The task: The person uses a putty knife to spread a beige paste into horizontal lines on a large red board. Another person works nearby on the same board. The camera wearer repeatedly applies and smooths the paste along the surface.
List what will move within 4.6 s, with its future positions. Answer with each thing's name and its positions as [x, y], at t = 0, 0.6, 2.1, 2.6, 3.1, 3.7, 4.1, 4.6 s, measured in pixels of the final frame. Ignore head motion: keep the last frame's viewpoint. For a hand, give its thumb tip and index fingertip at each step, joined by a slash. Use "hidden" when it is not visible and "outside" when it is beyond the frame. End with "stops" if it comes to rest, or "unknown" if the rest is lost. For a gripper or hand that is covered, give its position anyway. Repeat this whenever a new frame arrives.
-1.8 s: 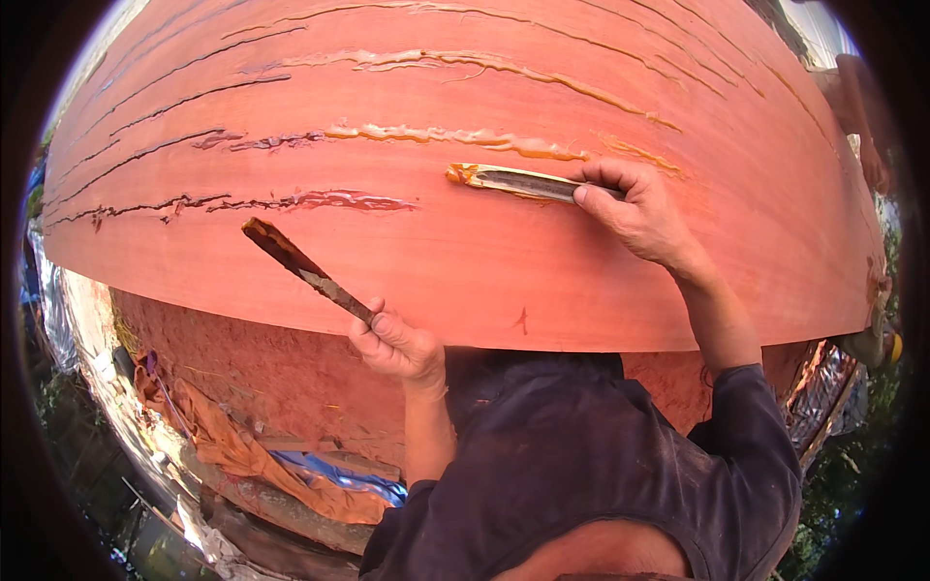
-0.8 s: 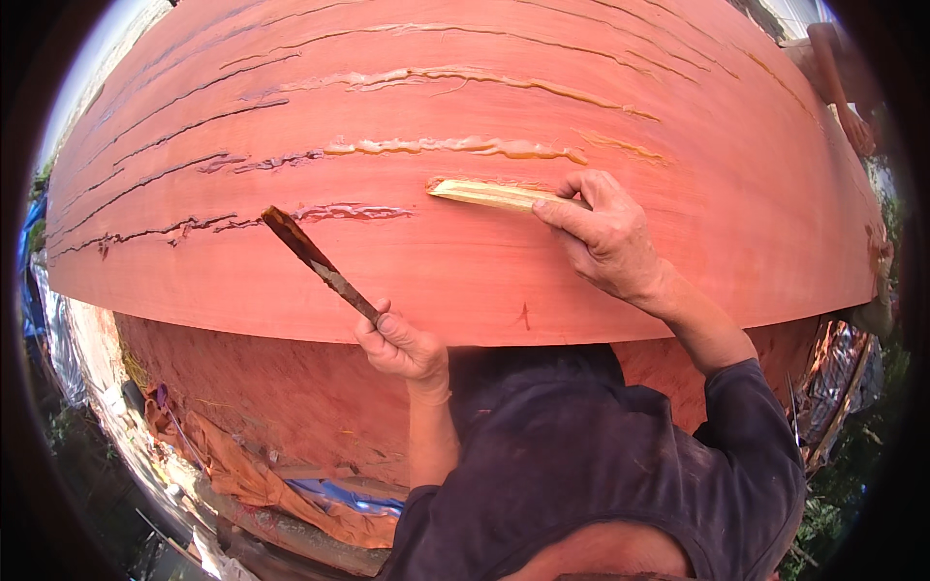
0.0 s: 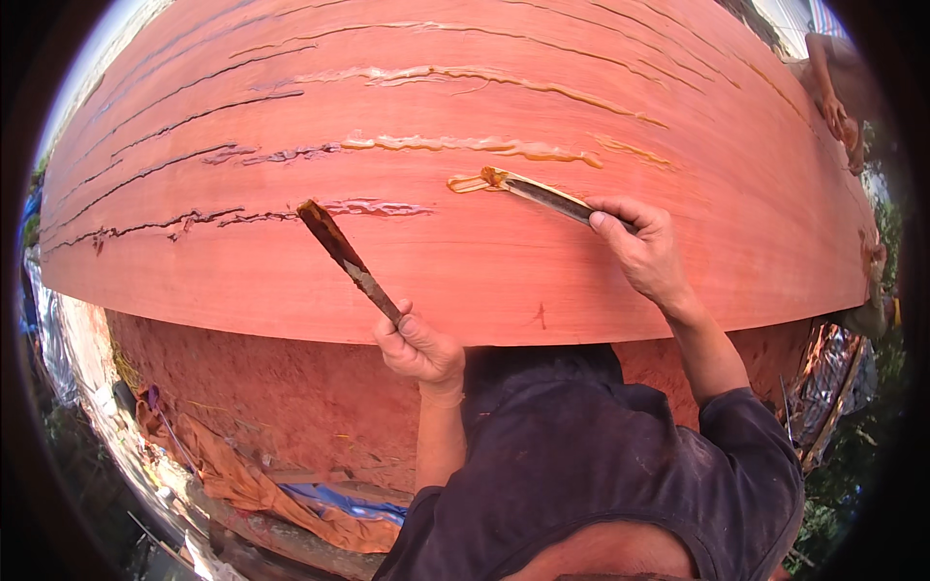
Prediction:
pale bamboo spatula: [555, 200] [498, 191] [528, 205] [538, 204] [575, 227] [607, 245] [610, 238] [642, 248]
dark stained putty knife: [353, 266] [357, 266] [319, 277] [318, 274] [313, 275] [306, 273] [307, 272] [463, 227]
left hand: [401, 320]/[401, 303] [403, 319]/[405, 305] [381, 318]/[384, 300] [382, 319]/[384, 304] [378, 318]/[384, 300] [370, 317]/[378, 298] [370, 318]/[376, 300] [451, 314]/[451, 287]
right hand: [598, 217]/[586, 209] [555, 213]/[539, 198] [571, 236]/[557, 226] [574, 240]/[564, 220] [601, 262]/[598, 249] [630, 283]/[629, 269] [636, 282]/[636, 266] [656, 288]/[659, 269]

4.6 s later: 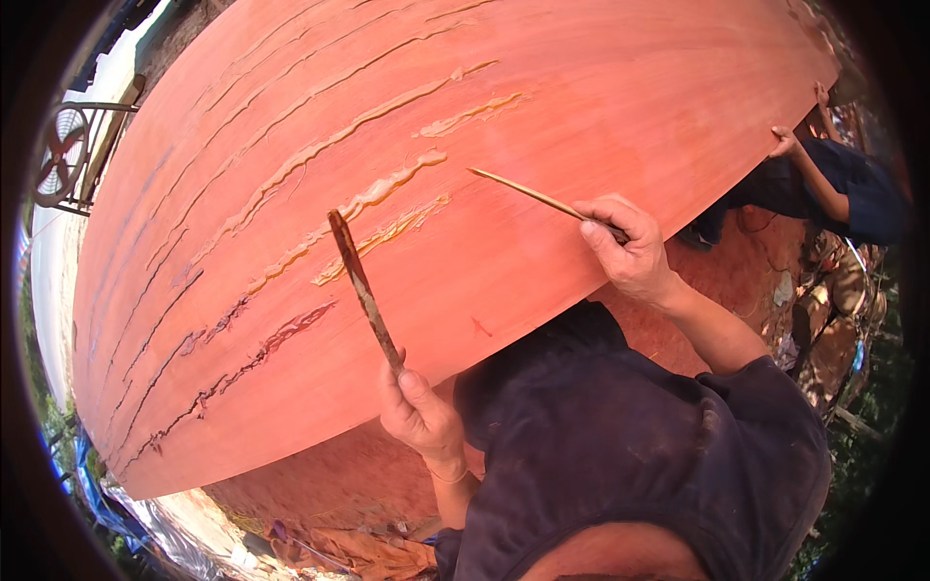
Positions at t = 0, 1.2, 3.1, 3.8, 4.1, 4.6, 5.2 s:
pale bamboo spatula: [543, 199] [546, 222] [544, 213] [518, 206] [518, 199] [517, 203] [551, 218]
dark stained putty knife: [366, 296] [459, 249] [427, 267] [380, 285] [398, 278] [439, 266] [419, 250]
left hand: [398, 373]/[389, 348] [436, 337]/[434, 294] [408, 351]/[395, 322] [397, 363]/[391, 345] [406, 356]/[390, 335] [425, 336]/[412, 312] [417, 323]/[401, 300]
right hand: [584, 228]/[574, 208] [592, 241]/[570, 231] [589, 240]/[574, 226] [560, 210]/[543, 208] [564, 198]/[546, 203] [565, 205]/[546, 204] [598, 226]/[578, 220]

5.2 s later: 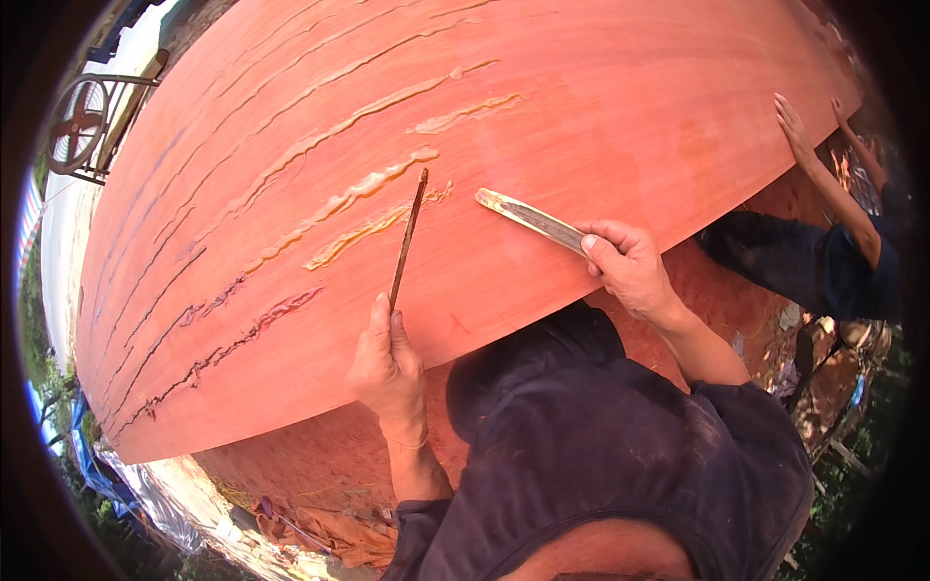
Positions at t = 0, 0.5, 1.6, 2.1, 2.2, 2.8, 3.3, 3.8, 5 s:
pale bamboo spatula: [541, 222] [503, 228] [541, 199] [600, 81] [593, 64] [541, 62] [520, 68] [486, 76] [388, 105]
dark stained putty knife: [407, 244] [413, 264] [343, 299] [312, 318] [309, 318] [312, 324] [318, 321] [322, 319] [340, 314]
left hand: [400, 314]/[385, 292] [394, 331]/[383, 305] [352, 360]/[341, 345] [341, 374]/[343, 357] [341, 374]/[344, 356] [342, 378]/[343, 364] [344, 376]/[346, 362] [345, 376]/[347, 362] [354, 375]/[353, 362]
right hand: [587, 234]/[569, 226] [558, 259]/[545, 238] [593, 201]/[577, 194] [659, 79]/[640, 84] [647, 54]/[630, 63] [579, 50]/[578, 54] [558, 54]/[556, 57] [522, 58]/[523, 63] [418, 83]/[420, 85]

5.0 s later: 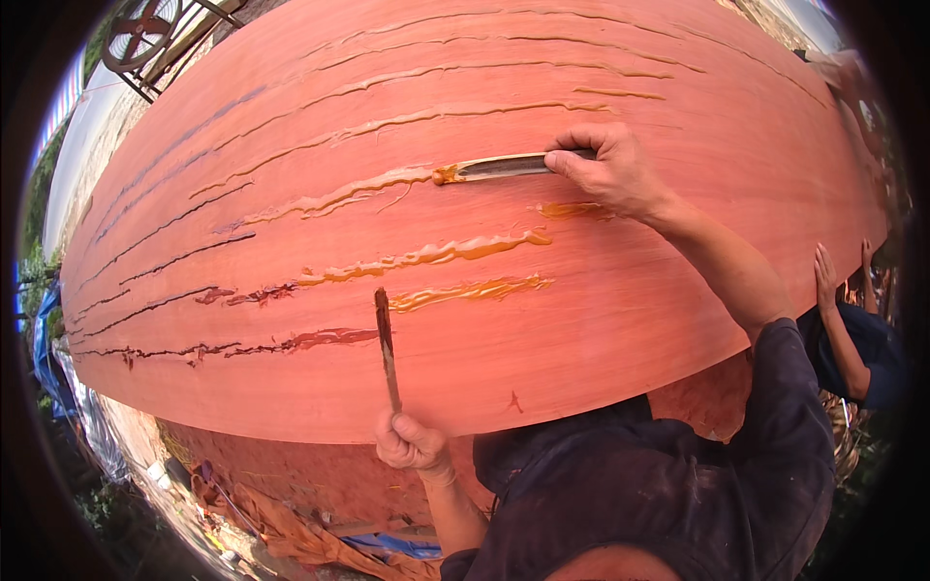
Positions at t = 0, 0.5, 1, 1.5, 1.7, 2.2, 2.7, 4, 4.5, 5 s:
pale bamboo spatula: [511, 166] [424, 142] [610, 235] [620, 282] [617, 278] [604, 289] [600, 303] [587, 322] [640, 310] [617, 298]
dark stained putty knife: [388, 353] [382, 351] [362, 344] [353, 340] [352, 340] [352, 340] [354, 339] [347, 334] [358, 339] [364, 339]
left hand: [390, 418]/[389, 403] [387, 417]/[388, 400] [380, 415]/[384, 400] [376, 412]/[379, 397] [375, 412]/[379, 397] [373, 410]/[379, 394] [373, 410]/[378, 393] [365, 405]/[367, 387] [372, 409]/[375, 392] [375, 411]/[381, 395]
right hand: [552, 158]/[548, 158] [477, 131]/[480, 134] [668, 241]/[658, 245] [664, 289]/[655, 290] [662, 291]/[653, 289] [647, 308]/[644, 299] [646, 330]/[644, 320] [607, 359]/[612, 354] [672, 335]/[663, 334] [650, 316]/[646, 311]

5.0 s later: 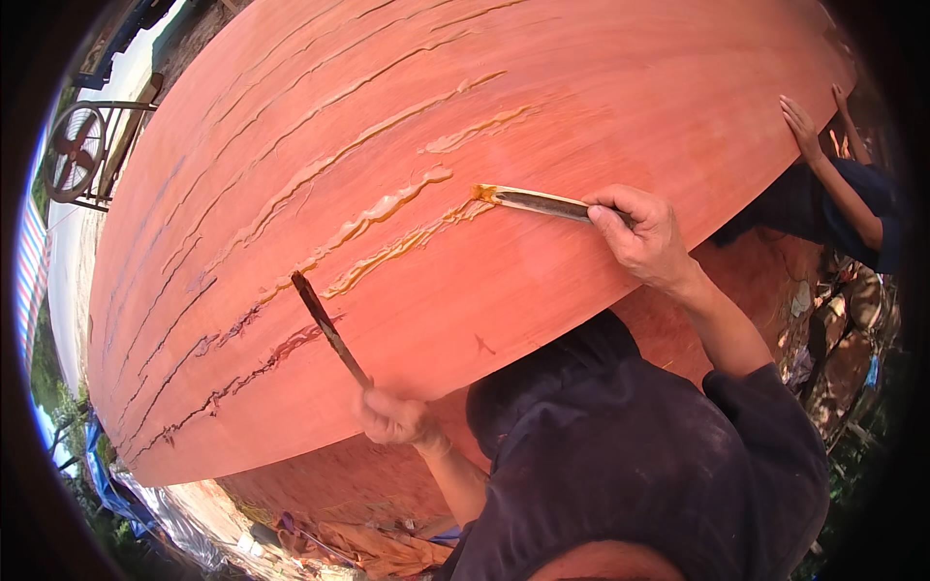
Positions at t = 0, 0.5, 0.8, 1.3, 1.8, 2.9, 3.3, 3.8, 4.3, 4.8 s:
pale bamboo spatula: [549, 205] [526, 228] [570, 204] [588, 194] [598, 194] [579, 214] [578, 203] [597, 206] [571, 219] [598, 206]
right hand: [594, 211]/[588, 208] [581, 228]/[571, 227] [622, 220]/[615, 211] [638, 216]/[627, 203] [643, 225]/[639, 208] [623, 228]/[613, 224] [630, 219]/[621, 210] [643, 215]/[631, 215] [619, 247]/[615, 232] [639, 224]/[624, 219]

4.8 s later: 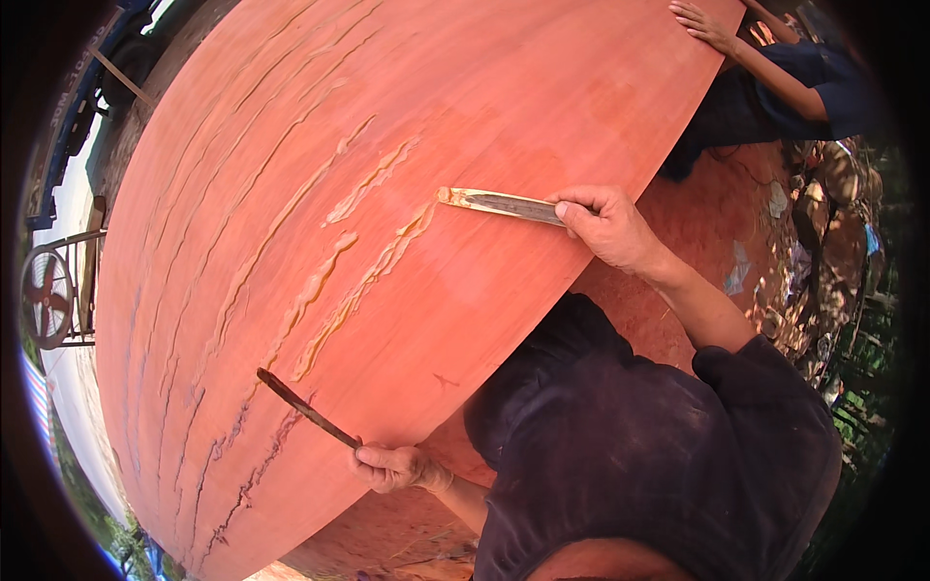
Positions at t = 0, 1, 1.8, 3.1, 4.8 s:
pale bamboo spatula: [514, 206] [503, 222] [527, 183] [541, 189] [515, 181]
dark stained putty knife: [308, 410] [309, 409] [310, 408] [473, 232] [430, 254]
left hand: [354, 453]/[350, 436] [354, 453]/[349, 438] [354, 452]/[350, 436] [453, 320]/[451, 281] [423, 342]/[412, 312]
right hand: [561, 209]/[547, 208] [554, 245]/[539, 230] [580, 209]/[568, 197] [589, 201]/[570, 202] [571, 209]/[561, 186]

